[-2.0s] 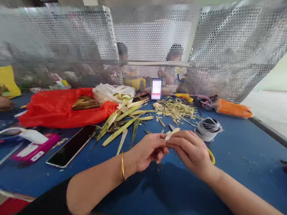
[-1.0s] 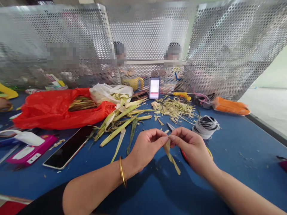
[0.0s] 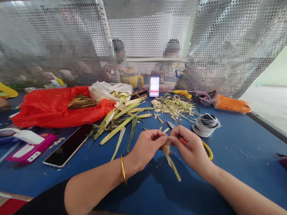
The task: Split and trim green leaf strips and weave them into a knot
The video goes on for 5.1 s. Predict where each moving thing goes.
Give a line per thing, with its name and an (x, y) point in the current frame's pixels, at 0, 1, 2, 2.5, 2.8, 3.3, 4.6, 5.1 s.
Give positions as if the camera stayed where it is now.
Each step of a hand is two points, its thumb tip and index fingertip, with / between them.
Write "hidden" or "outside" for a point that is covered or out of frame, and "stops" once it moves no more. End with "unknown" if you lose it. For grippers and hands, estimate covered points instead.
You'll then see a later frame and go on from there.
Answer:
pale leaf strip: (169, 156) (150, 129) (164, 135) (159, 133) (162, 134) (162, 134) (165, 138) (163, 130)
left hand: (173, 136)/(170, 141) (149, 117)/(150, 120) (170, 134)/(165, 139) (164, 130)/(162, 136) (166, 132)/(163, 140) (164, 128)/(162, 135) (170, 132)/(165, 139) (169, 133)/(166, 139)
right hand: (171, 136)/(174, 142) (214, 127)/(208, 135) (165, 141)/(169, 151) (168, 146)/(159, 140) (169, 152)/(164, 152) (170, 149)/(168, 149) (173, 157)/(166, 156) (168, 144)/(166, 146)

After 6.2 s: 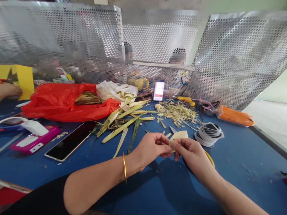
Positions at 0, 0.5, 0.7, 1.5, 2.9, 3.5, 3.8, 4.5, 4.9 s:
pale leaf strip: (178, 136) (172, 132) (172, 131) (177, 134) (177, 139) (180, 141) (178, 141) (175, 138) (175, 139)
left hand: (176, 149)/(172, 146) (173, 140)/(168, 142) (173, 140)/(168, 142) (172, 140)/(171, 140) (174, 140)/(172, 142) (176, 146)/(173, 144) (174, 140)/(174, 144) stops
right hand: (169, 141)/(172, 152) (177, 145)/(169, 145) (176, 144)/(170, 145) (174, 143)/(175, 144) (175, 142)/(173, 144) (175, 142)/(178, 140) (173, 140)/(179, 142) (175, 141)/(174, 145) (175, 141)/(177, 144)

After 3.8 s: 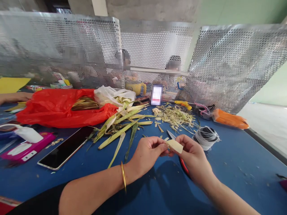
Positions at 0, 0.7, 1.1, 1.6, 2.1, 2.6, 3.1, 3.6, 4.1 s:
pale leaf strip: (175, 146) (172, 142) (172, 143) (167, 139) (169, 143) (172, 152) (166, 140) stops
right hand: (169, 145)/(176, 147) (172, 146)/(171, 150) (172, 145)/(174, 148) (172, 145)/(171, 147) (170, 147)/(170, 152) (172, 148)/(176, 148) (172, 147)/(168, 149) stops

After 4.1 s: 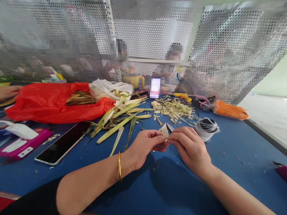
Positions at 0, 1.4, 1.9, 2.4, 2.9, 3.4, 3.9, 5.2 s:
pale leaf strip: (165, 133) (167, 135) (169, 139) (165, 134) (165, 135) (166, 136) (168, 138) (167, 138)
right hand: (173, 139)/(168, 141) (171, 138)/(171, 141) (171, 138)/(174, 141) (172, 140)/(166, 141) (172, 139)/(169, 142) (170, 139)/(172, 142) (170, 137)/(173, 130) (170, 137)/(167, 136)

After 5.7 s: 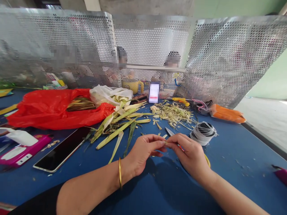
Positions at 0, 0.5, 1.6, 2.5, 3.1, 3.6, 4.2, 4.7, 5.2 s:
pale leaf strip: (166, 142) (167, 141) (161, 132) (162, 123) (165, 125) (164, 124) (149, 121) (162, 140) (174, 140)
red and yellow scissors: (179, 145) (179, 145) (182, 146) (181, 146) (184, 148) (183, 148) (195, 175) (190, 178) (190, 178)
left hand: (167, 142)/(166, 142) (168, 141)/(167, 144) (164, 132)/(160, 136) (161, 123)/(159, 124) (167, 125)/(164, 127) (168, 126)/(164, 126) (151, 124)/(148, 127) (166, 140)/(162, 144) (179, 141)/(176, 144)
right hand: (169, 142)/(167, 146) (171, 138)/(167, 143) (197, 162)/(188, 150) (175, 156)/(174, 142) (175, 154)/(176, 144) (176, 156)/(175, 145) (200, 179)/(193, 170) (190, 137)/(185, 137) (187, 159)/(185, 164)

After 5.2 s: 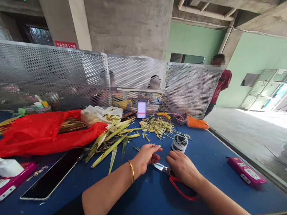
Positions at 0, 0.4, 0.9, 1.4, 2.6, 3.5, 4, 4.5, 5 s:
pale leaf strip: (159, 146) (165, 152) (155, 151) (150, 145) (149, 145) (155, 149) (168, 136) (160, 144) (149, 141)
red and yellow scissors: (171, 173) (171, 173) (171, 173) (171, 173) (174, 159) (181, 166) stops
woven green leaf knot: (151, 149) (151, 149) (151, 149) (151, 149) (151, 149) (151, 149) (151, 149) (150, 148) (145, 143)
cut piece of thin thread: hidden hidden hidden hidden (153, 168) (156, 162) (157, 170) stops
left hand: (162, 146)/(161, 149) (166, 152)/(165, 155) (156, 150)/(155, 154) (151, 146)/(150, 149) (150, 146)/(149, 149) (158, 149)/(155, 152) (155, 153)/(156, 152) (149, 145)/(147, 150) (148, 139)/(148, 143)
right hand: (170, 160)/(169, 165) (166, 184)/(169, 191) (171, 136)/(180, 137) (183, 144)/(180, 133) (174, 154)/(176, 167) (155, 150)/(153, 150) (169, 136)/(169, 138) (162, 144)/(162, 146) (150, 140)/(151, 142)

